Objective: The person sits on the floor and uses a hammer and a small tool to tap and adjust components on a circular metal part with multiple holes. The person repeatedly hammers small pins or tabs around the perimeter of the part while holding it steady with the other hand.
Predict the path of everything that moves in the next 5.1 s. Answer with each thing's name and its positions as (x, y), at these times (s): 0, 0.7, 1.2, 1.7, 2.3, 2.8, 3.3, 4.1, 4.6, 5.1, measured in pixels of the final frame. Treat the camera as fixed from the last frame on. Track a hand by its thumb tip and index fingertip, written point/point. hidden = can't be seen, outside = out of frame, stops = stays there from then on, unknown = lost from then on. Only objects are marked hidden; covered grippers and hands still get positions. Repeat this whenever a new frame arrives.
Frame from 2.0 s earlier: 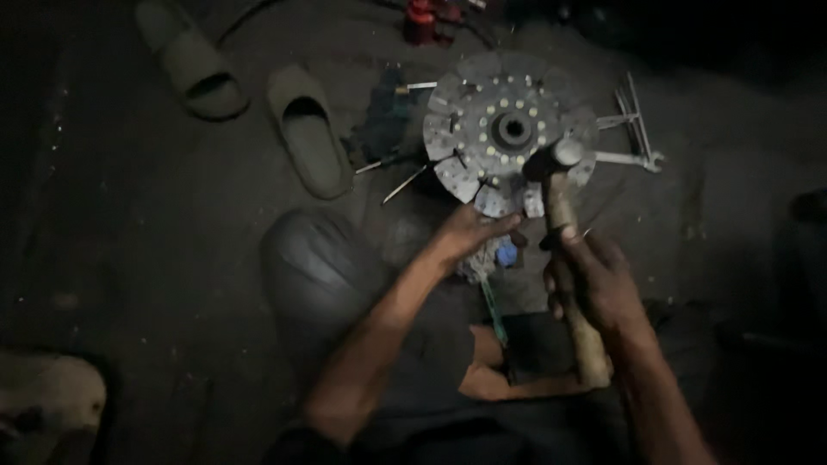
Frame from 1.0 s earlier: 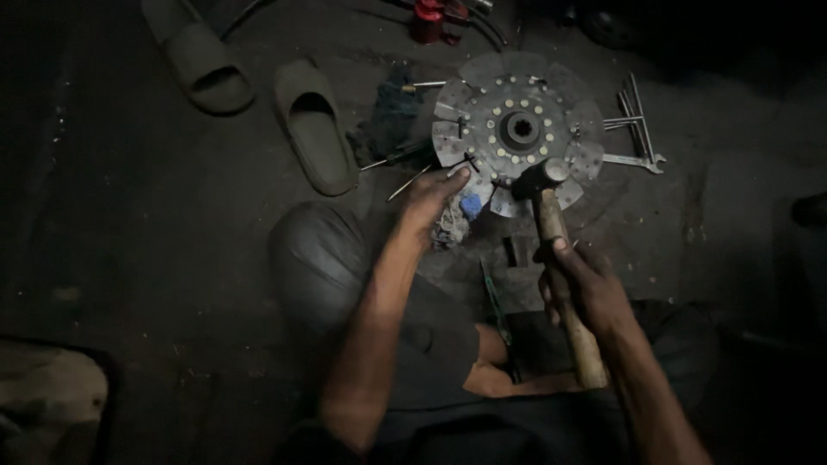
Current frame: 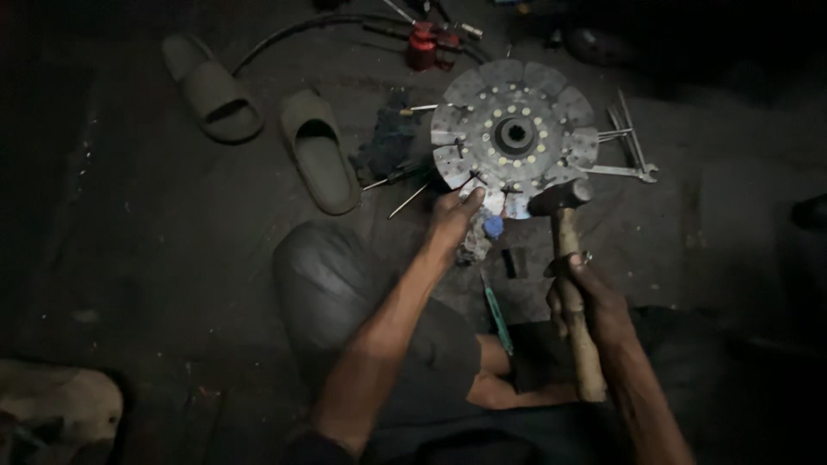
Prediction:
wooden-handled hammer: (571, 274) (644, 320) (658, 324) (658, 326) (589, 255) hidden hidden hidden (563, 253) (563, 253)
grey and blue rag: (481, 238) (490, 244) (494, 257) (511, 282) (472, 188) hidden hidden hidden (522, 152) (519, 234)
black and yellow hand tool: hidden hidden hidden hidden hidden hidden hidden hidden (675, 167) (614, 213)
left hand: (481, 193)/(487, 193) (496, 201)/(504, 200) (504, 209)/(513, 221) (536, 246)/(531, 247) (496, 157)/(489, 151) (502, 120)/(498, 103) unknown
right hand: (575, 257)/(548, 275) (635, 303)/(612, 306) (648, 302)/(624, 300) (649, 302)/(624, 298) (591, 245)/(605, 254) (594, 14)/(597, 9) outside (585, 3)/(573, 21) (678, 176)/(686, 169) (653, 219)/(677, 186)

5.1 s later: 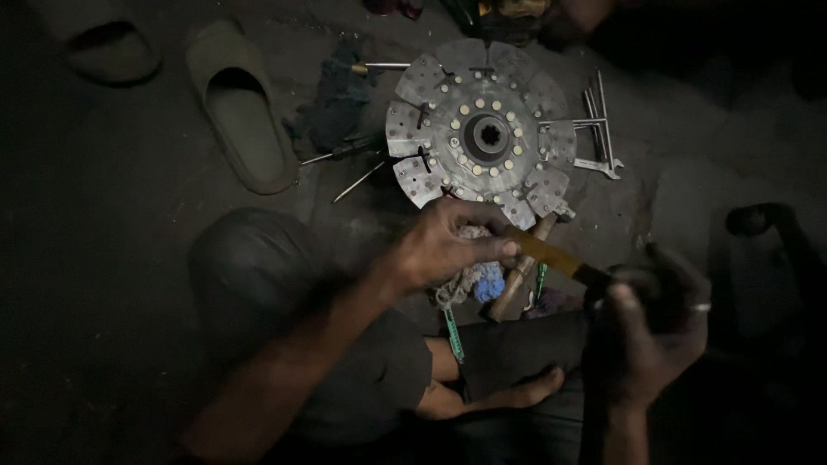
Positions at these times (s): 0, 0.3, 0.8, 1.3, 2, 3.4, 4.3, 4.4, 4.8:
grey and blue rag: (473, 278) (498, 275) hidden hidden hidden hidden hidden hidden hidden
black and yellow hand tool: (579, 271) (599, 245) (575, 117) (566, 117) (559, 107) (555, 98) (554, 97) (555, 127) (554, 115)
left hand: (515, 252)/(515, 247) (537, 239)/(534, 228) (506, 137)/(499, 112) (501, 163)/(502, 113) stops
right hand: (619, 287)/(648, 253) (576, 247)/(583, 235) (553, 140)/(567, 130) (543, 136)/(565, 131) (546, 134)/(565, 123) (532, 136)/(554, 112) (530, 131)/(536, 131) stops

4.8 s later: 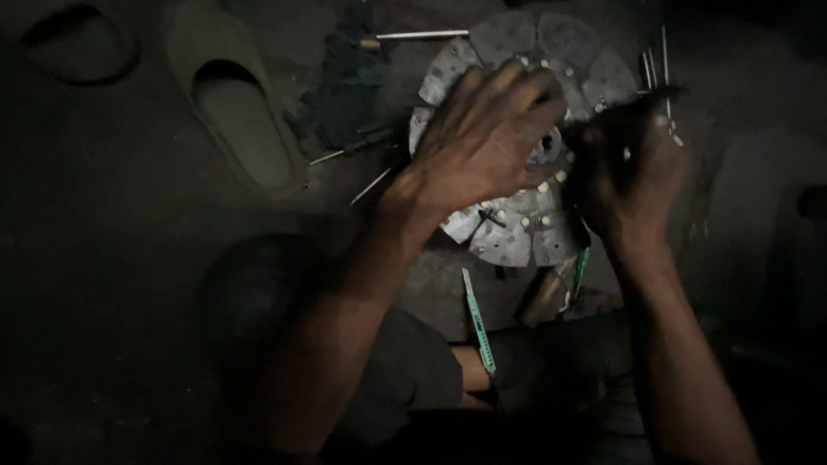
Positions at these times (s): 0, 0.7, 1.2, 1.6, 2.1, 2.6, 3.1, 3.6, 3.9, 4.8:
round metal clutch plate: (532, 142) (534, 147) (534, 141) (540, 139) (542, 142) (544, 139) (547, 141) (524, 168) (524, 166) (573, 150)
black and yellow hand tool: (624, 115) (621, 136) (633, 100) (642, 112) (646, 124) (643, 119) (644, 115) (611, 142) (582, 134) (636, 187)
left hand: (554, 174)/(550, 109) (558, 176)/(556, 108) (552, 183)/(556, 109) (549, 183)/(554, 102) (554, 177)/(552, 109) (556, 174)/(556, 109) (559, 178)/(559, 109) (554, 179)/(557, 115) (544, 193)/(542, 133) (551, 169)/(582, 115)
right hand: (589, 136)/(600, 141) (592, 137)/(598, 138) (589, 138)/(619, 130) (596, 132)/(638, 116) (593, 128)/(619, 121) (597, 131)/(636, 123) (594, 132)/(633, 113) (581, 160)/(600, 149) (554, 157)/(572, 154) (617, 190)/(614, 188)

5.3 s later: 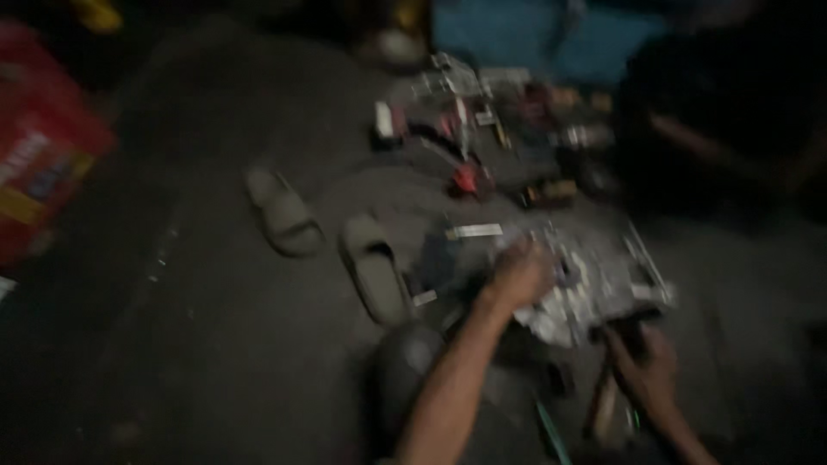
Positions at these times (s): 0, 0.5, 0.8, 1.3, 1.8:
left hand: (549, 278)/(559, 262) (554, 292)/(557, 262) stops

